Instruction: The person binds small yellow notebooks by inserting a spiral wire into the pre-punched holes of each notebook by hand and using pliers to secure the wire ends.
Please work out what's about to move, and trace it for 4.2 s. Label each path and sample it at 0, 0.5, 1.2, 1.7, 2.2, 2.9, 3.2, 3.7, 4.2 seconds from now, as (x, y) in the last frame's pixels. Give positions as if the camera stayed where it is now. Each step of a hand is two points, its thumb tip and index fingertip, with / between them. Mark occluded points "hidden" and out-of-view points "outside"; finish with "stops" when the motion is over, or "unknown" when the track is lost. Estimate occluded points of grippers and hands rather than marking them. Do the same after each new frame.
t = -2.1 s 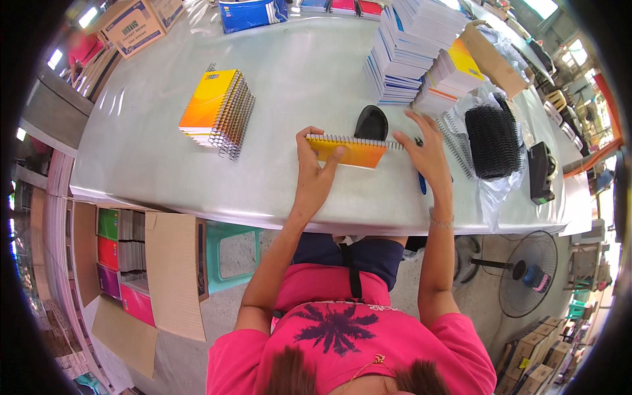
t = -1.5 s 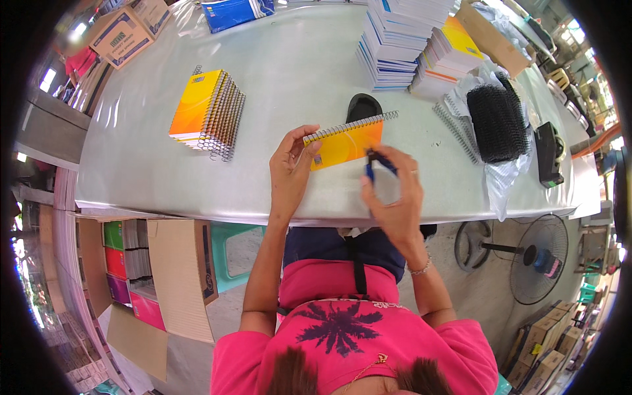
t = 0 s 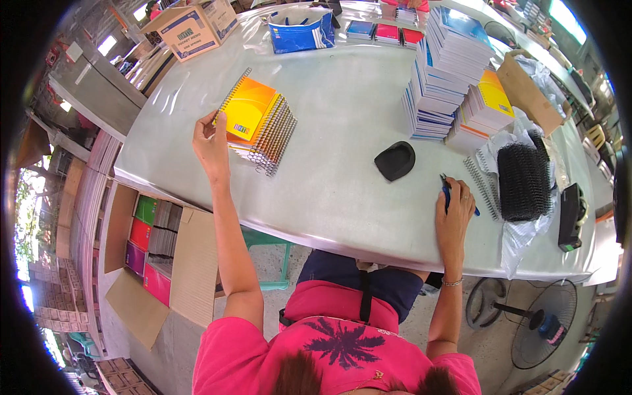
yellow-orange notebook: (495, 94) (495, 94) (495, 94) (495, 94) (495, 94) (499, 93) (525, 115) (410, 135) (374, 149)
black rubber pad: (395, 161) (395, 161) (395, 161) (395, 161) (409, 157) (423, 156) stops
left hand: (221, 114)/(217, 111) (224, 125)/(223, 124) (226, 123)/(216, 115) (354, 138)/(357, 129) (409, 180)/(410, 156) (426, 153)/(434, 133) (444, 155)/(446, 121) (390, 134)/(394, 124) (364, 153)/(377, 143)
right hand: (444, 195)/(450, 180) (443, 195)/(450, 180) (440, 194)/(448, 180) (516, 125)/(518, 119) (506, 101)/(497, 102) (506, 109)/(508, 102) (513, 153)/(520, 141) (445, 186)/(457, 173) outside

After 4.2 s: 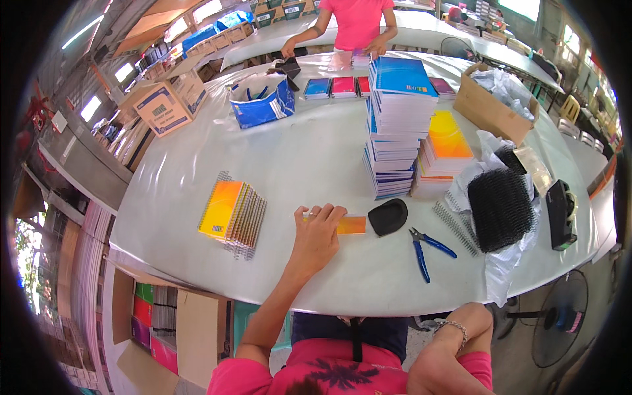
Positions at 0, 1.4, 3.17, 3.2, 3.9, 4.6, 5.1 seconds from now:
yellow-orange notebook: (336, 224) (337, 231) (333, 236) (333, 236) (331, 238) (335, 240) (333, 243)
left hand: (330, 225)/(342, 214) (337, 230)/(345, 217) (350, 227)/(353, 216) (350, 228)/(354, 216) (348, 226)/(352, 214) (347, 219)/(351, 210) (348, 219)/(352, 212)
right hand: outside outside (444, 323)/(445, 309) (444, 323)/(445, 309) (426, 344)/(426, 331) outside outside

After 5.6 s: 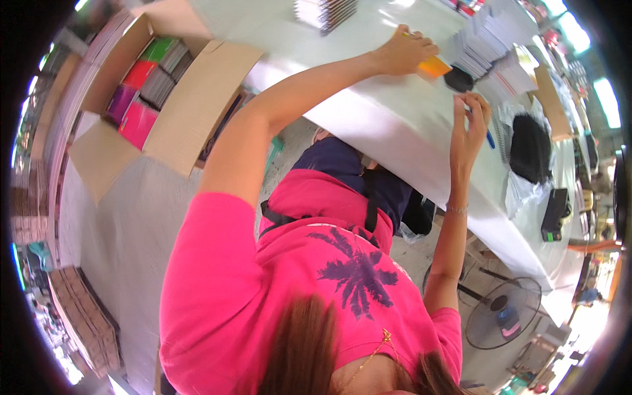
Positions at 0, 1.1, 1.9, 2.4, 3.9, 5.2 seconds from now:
yellow-orange notebook: (427, 63) (413, 67) stops
black spiral wire: hidden hidden hidden (542, 183) (463, 105) (466, 94)
left hand: (422, 60)/(433, 54) (435, 91)/(421, 67) (435, 92)/(426, 77) (437, 93)/(428, 79) (431, 95)/(430, 80) (432, 86)/(434, 76)
right hand: (450, 104)/(457, 96) (526, 136)/(532, 131) (534, 177)/(538, 180) (545, 182)/(544, 185) (452, 97)/(451, 87) (449, 83)/(451, 82)

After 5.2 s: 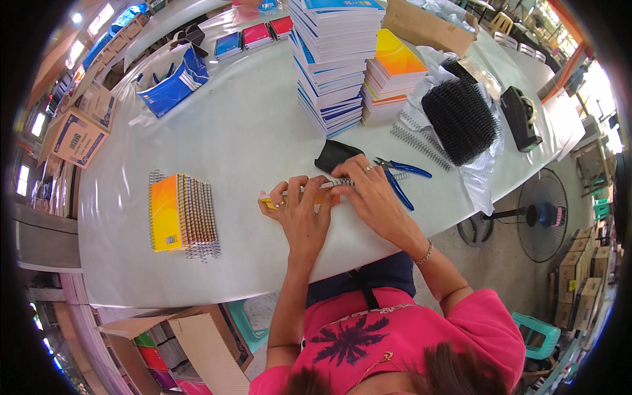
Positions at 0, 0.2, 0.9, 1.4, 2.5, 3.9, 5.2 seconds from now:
yellow-orange notebook: (301, 197) (301, 197) (294, 200) (297, 202) (312, 205) (313, 208) (322, 193)
blue-handled pliers: (394, 174) (394, 174) (394, 174) (394, 174) (394, 174) (394, 174) (321, 226)
black rubber pad: (338, 157) (338, 157) (337, 170) (341, 178) (350, 191) (333, 198) (331, 164)
black spiral wire: (365, 180) (362, 181) (360, 200) (367, 212) (359, 205) (333, 211) (325, 183)
left hand: (330, 193)/(323, 182) (326, 192)/(311, 176) (314, 203)/(289, 189) (319, 207)/(283, 188) (323, 211)/(287, 190) (331, 218)/(283, 178) (293, 203)/(293, 195)
right hand: (342, 188)/(343, 183) (339, 191)/(339, 183) (364, 175)/(344, 167) (347, 208)/(341, 174) (362, 206)/(346, 195) (345, 208)/(332, 194) (330, 241)/(324, 209)

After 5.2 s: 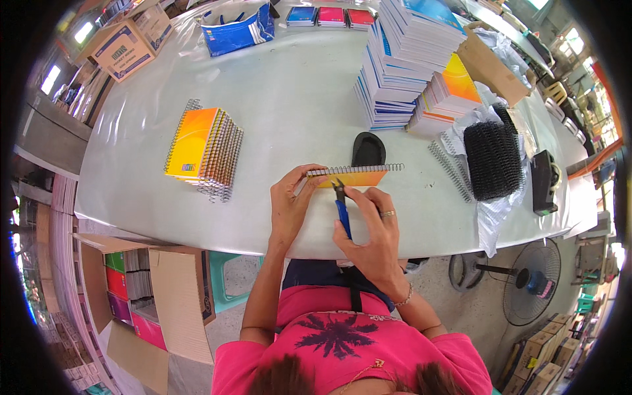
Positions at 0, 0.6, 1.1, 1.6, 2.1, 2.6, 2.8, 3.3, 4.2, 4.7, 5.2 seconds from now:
yellow-orange notebook: (350, 178) (351, 181) (215, 124) (156, 100) (178, 136) (193, 148) (193, 149) (189, 142) stops
yellow-orange notebook: (460, 79) (460, 79) (460, 79) (460, 79) (460, 79) (460, 79) (460, 79) (453, 74) (424, 166) (330, 176) (330, 180)
blue-handled pliers: (344, 204) (328, 222) (417, 179) (418, 181) (418, 181) (417, 183) (422, 185) stops
black spiral wire: (355, 170) (356, 172) (188, 109) (155, 73) (191, 129) (207, 143) stops
left hand: (320, 177)/(321, 170) (316, 187)/(322, 174) (177, 148)/(179, 140) (119, 92)/(131, 84) (193, 91)/(209, 98) (213, 106)/(225, 111) (210, 105)/(226, 109) (255, 64)/(271, 50) (397, 160)/(413, 153) (322, 179)/(340, 165) (364, 196)/(346, 176)
right hand: (343, 224)/(351, 191) (333, 220)/(327, 199) (412, 193)/(416, 173) (412, 194)/(416, 175) (414, 194)/(417, 175) (414, 195)/(417, 177) (429, 180)/(432, 166) (464, 84)/(459, 87) (458, 165)/(456, 154) (506, 157)/(514, 154) (508, 161)/(513, 160)

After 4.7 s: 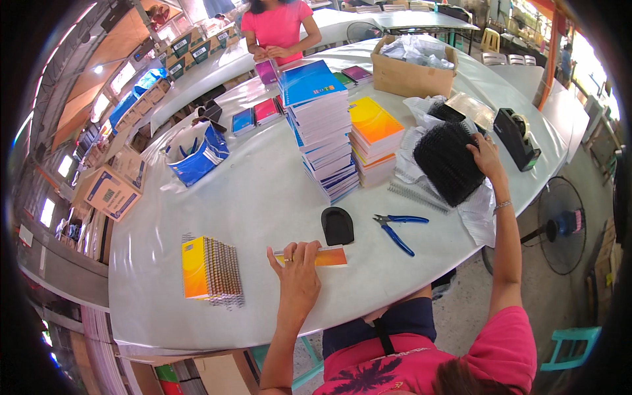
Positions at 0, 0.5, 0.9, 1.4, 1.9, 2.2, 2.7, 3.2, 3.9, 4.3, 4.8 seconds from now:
black spiral wire: hidden hidden (465, 128) (396, 189) (426, 175) (379, 230) (377, 241) (377, 244) (368, 246) (375, 241) (369, 241)
left hand: (308, 262)/(317, 245) (349, 259)/(325, 251) (350, 253)/(326, 254) (347, 256)/(329, 258) (344, 256)/(328, 259) (345, 256)/(331, 258) (343, 260)/(330, 252) (341, 259)/(330, 250) stops
right hand: (468, 144)/(474, 135) (471, 146)/(476, 141) (472, 135)/(471, 124) (406, 205)/(395, 183) (413, 184)/(421, 164) (370, 239)/(363, 225) (358, 253)/(347, 247) (357, 251)/(350, 247) (355, 251)/(352, 247) (353, 250)/(352, 246) (346, 249)/(345, 242)

